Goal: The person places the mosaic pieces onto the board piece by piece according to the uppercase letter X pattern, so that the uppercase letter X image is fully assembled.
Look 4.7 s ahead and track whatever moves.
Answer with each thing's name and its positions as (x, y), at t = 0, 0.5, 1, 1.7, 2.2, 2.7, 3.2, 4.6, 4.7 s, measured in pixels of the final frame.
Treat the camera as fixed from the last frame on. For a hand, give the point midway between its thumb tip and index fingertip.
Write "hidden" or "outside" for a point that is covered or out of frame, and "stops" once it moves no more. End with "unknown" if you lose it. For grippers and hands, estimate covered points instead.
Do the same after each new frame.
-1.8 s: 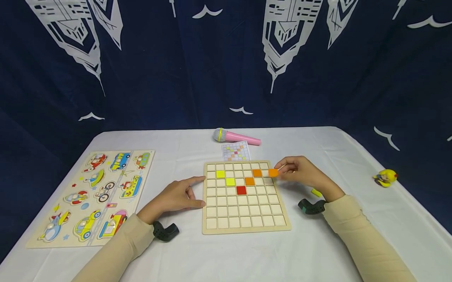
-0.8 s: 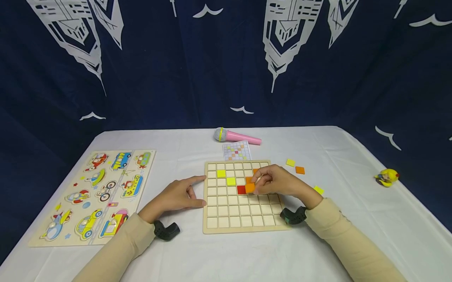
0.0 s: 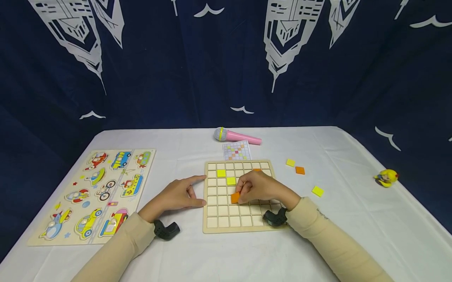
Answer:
yellow square mosaic tile: (318, 191) (318, 191) (318, 191) (318, 191) (318, 191) (318, 191) (317, 190) (279, 189) (275, 191)
right hand: (243, 199) (241, 200) (248, 197) (291, 178) (314, 180) (327, 188) (324, 191) (288, 192) (284, 194)

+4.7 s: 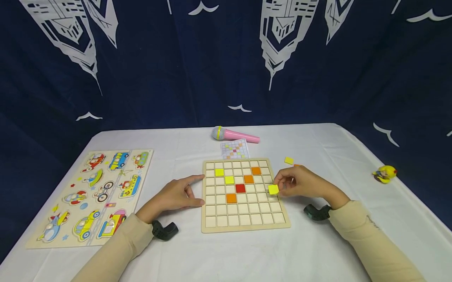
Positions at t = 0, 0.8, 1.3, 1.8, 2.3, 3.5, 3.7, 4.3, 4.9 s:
yellow square mosaic tile: (273, 190) (255, 195) (252, 197) stops
orange square mosaic tile: (298, 168) (298, 168) (298, 168) (298, 168) (298, 168) (298, 168) (298, 169) (293, 176) (277, 173)
right hand: (282, 192) (264, 198) (261, 199) (270, 186) (295, 161) (304, 166) (304, 169) (302, 177) (285, 175)

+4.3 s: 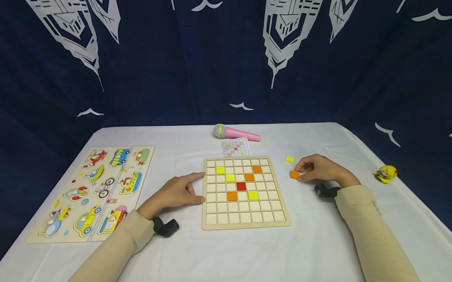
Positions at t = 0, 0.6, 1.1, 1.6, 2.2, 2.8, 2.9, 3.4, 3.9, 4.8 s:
orange square mosaic tile: (295, 175) (279, 172) (266, 177) (257, 182) (244, 191) (230, 202) (228, 203) (223, 206) stops
right hand: (303, 177) (287, 174) (274, 178) (266, 184) (254, 193) (239, 203) (237, 204) (231, 208) (231, 208) (270, 165)

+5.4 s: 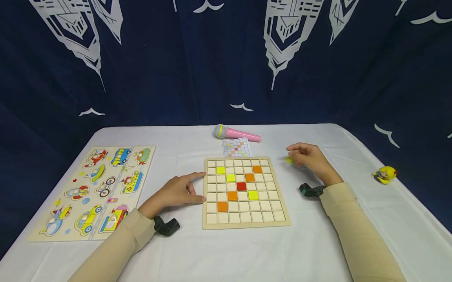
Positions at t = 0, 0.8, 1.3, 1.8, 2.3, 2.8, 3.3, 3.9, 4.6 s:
pale yellow square mosaic tile: (290, 160) (290, 160) (289, 162) (288, 167) (286, 173) (278, 182) (272, 189) (268, 201) (266, 204)
right hand: (293, 152) (296, 157) (296, 162) (295, 169) (293, 176) (287, 184) (281, 191) (276, 203) (275, 207)

